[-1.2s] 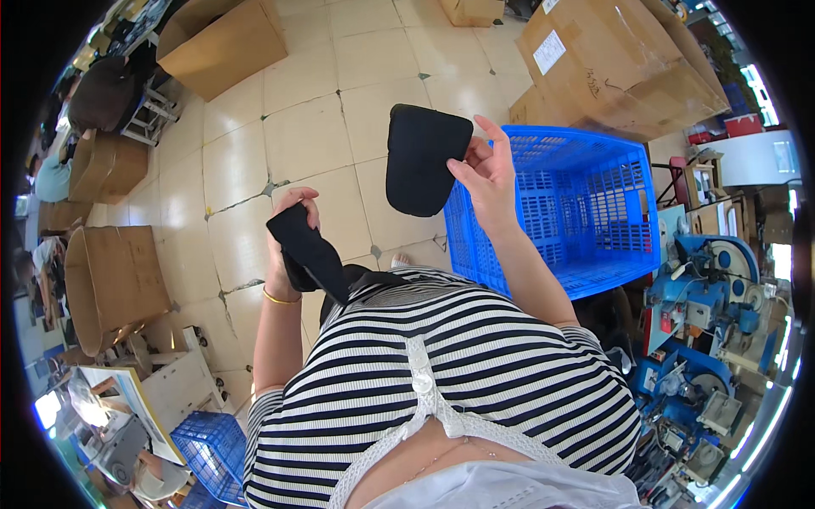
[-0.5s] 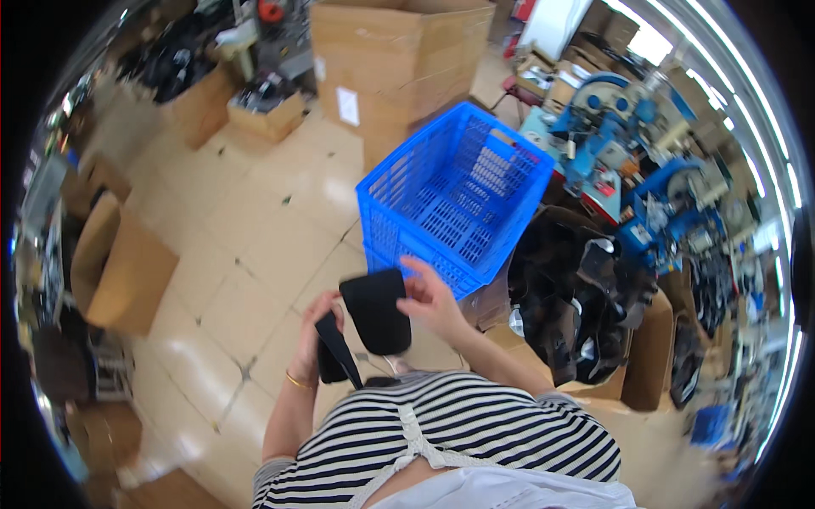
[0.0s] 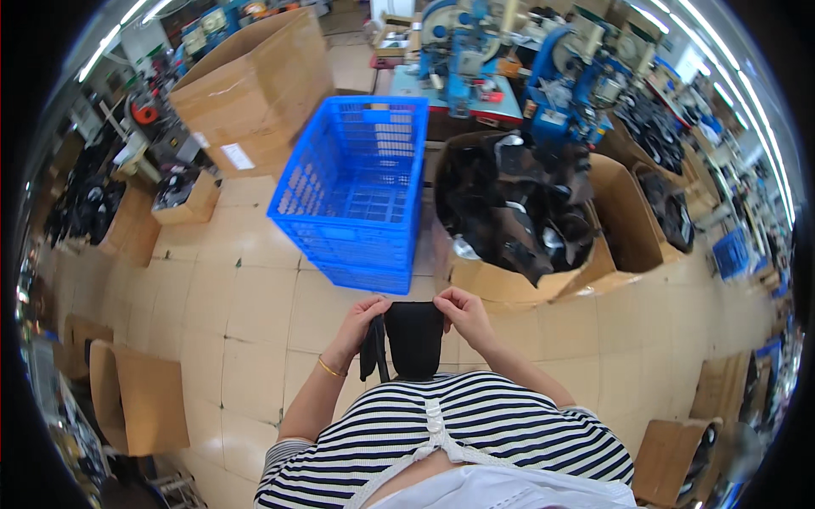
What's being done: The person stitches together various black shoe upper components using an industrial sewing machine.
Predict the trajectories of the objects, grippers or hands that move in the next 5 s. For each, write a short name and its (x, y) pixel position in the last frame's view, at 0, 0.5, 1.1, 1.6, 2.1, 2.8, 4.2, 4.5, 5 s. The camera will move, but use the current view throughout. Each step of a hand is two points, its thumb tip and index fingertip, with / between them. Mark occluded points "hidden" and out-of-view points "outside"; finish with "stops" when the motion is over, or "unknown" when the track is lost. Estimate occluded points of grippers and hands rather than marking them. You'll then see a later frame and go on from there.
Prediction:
black rounded fabric panel: (415, 338) (616, 379) (676, 398) (678, 417) (641, 445) (468, 369) (167, 445) (144, 462) (130, 476)
black fabric piece with strap: (373, 347) (600, 364) (673, 380) (681, 393) (653, 425) (511, 382) (213, 495) (176, 485) (138, 487)
left hand: (388, 304)/(392, 311) (622, 346)/(618, 352) (687, 376)/(684, 380) (686, 411)/(680, 412) (645, 453)/(645, 447) (467, 386)/(473, 374) (195, 492)/(200, 490) (163, 487)/(166, 485) (125, 479)/(130, 480)
right hand: (437, 301)/(434, 305) (639, 370)/(629, 375) (682, 408)/(675, 410) (678, 427)/(673, 423) (636, 453)/(633, 441) (461, 360)/(437, 366) (163, 431)/(155, 426) (139, 456)/(140, 457) (121, 470)/(126, 472)

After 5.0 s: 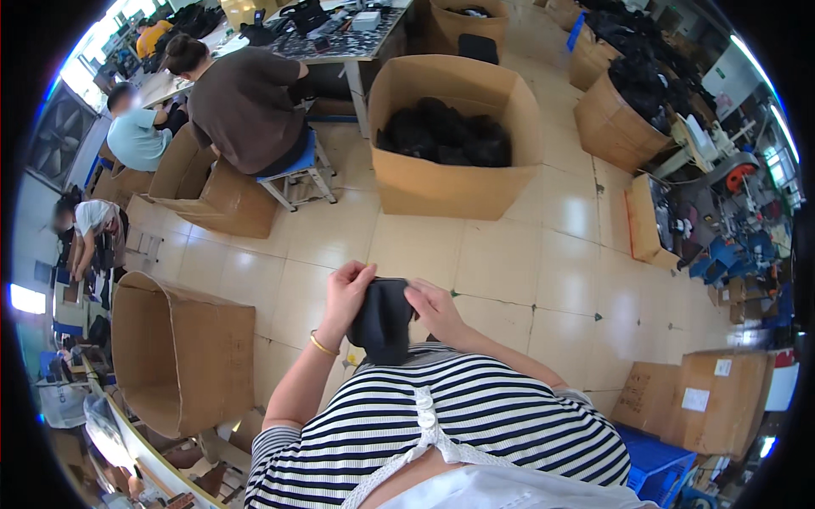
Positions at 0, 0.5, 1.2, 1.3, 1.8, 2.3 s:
black rounded fabric panel: (396, 312) (395, 163) (354, 91) (342, 84) (346, 72) (337, 71)
black fabric piece with strap: (371, 321) (368, 205) (310, 91) (319, 79) (327, 91) (331, 87)
left hand: (371, 266)/(370, 274) (353, 178)/(354, 183) (312, 92)/(315, 79) (322, 82)/(324, 71) (331, 83)/(329, 77) (331, 76)/(329, 82)
right hand: (407, 294)/(403, 298) (409, 145)/(410, 156) (367, 84)/(371, 83) (356, 78)/(362, 75) (351, 71)/(355, 65) (341, 73)/(345, 73)

